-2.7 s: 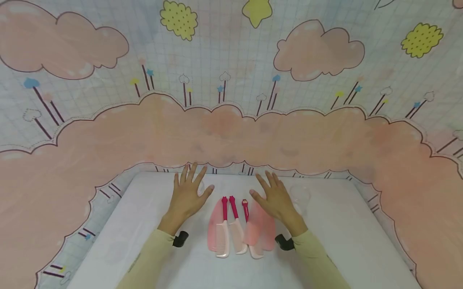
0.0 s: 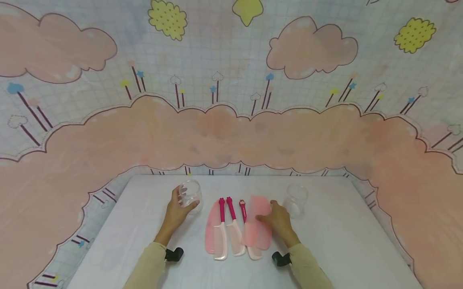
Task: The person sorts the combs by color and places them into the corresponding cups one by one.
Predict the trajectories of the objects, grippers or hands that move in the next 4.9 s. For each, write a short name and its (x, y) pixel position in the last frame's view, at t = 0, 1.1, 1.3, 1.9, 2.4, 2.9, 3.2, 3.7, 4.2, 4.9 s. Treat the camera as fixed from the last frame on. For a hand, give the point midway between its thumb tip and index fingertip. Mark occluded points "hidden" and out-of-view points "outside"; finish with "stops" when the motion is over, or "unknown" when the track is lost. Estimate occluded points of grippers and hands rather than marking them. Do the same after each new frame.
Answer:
pink wide comb: (255, 221) (266, 217) (266, 214) (265, 203) (261, 193) (254, 184) (248, 177) (236, 172) (225, 164) (207, 163)
right hand: (260, 209) (264, 204) (264, 201) (264, 191) (261, 184) (253, 177) (248, 171) (236, 167) (226, 162) (207, 163)

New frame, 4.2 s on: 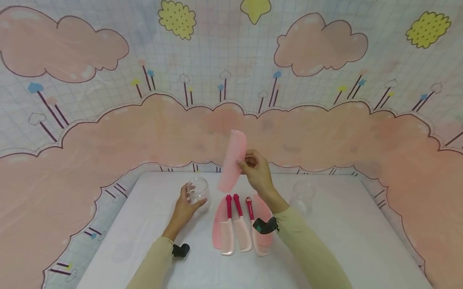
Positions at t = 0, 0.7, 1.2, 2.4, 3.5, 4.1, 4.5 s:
pink wide comb: (232, 161) (214, 160) (208, 165) (199, 177) (198, 183) stops
right hand: (233, 159) (215, 160) (208, 163) (197, 174) (197, 179) (199, 180) (202, 178)

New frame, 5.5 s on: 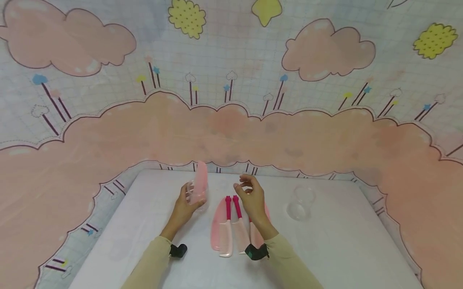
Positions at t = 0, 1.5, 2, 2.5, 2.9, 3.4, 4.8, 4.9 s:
pink wide comb: (260, 226) (260, 226) (260, 226) (260, 226) (260, 226) (266, 224) (269, 222) (269, 222)
right hand: (232, 181) (261, 198) (262, 204) (260, 208) (259, 209) (258, 211) (263, 209) (263, 209)

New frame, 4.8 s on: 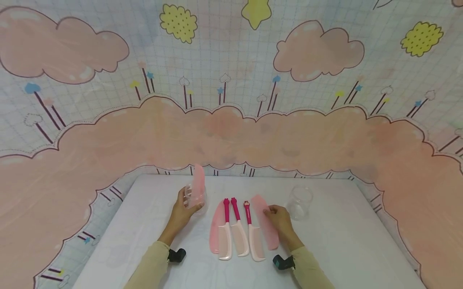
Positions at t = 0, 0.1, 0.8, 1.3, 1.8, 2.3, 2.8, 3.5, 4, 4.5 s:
pink wide comb: (265, 222) (266, 221) (267, 216) (268, 209) (264, 203) (259, 197) (251, 190) (235, 179) (226, 171) (215, 168)
right hand: (261, 210) (261, 209) (263, 204) (265, 198) (264, 195) (260, 191) (252, 186) (237, 175) (227, 169) (218, 166)

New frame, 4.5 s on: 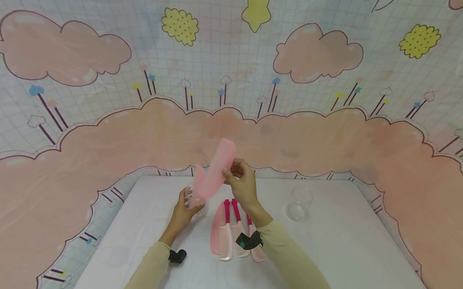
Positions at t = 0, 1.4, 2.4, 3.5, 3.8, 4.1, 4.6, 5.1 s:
pink wide comb: (217, 169) (202, 173) (199, 177) (197, 186) stops
right hand: (219, 167) (202, 169) (198, 174) (196, 182) (196, 185) (197, 187) (198, 187) (201, 186)

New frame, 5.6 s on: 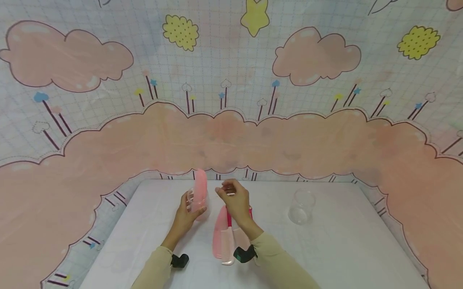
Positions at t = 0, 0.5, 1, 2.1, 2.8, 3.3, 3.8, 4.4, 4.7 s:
right hand: (214, 186) (224, 195) (221, 205) (215, 211) (219, 213) (220, 212) (221, 207) (220, 211) (220, 214)

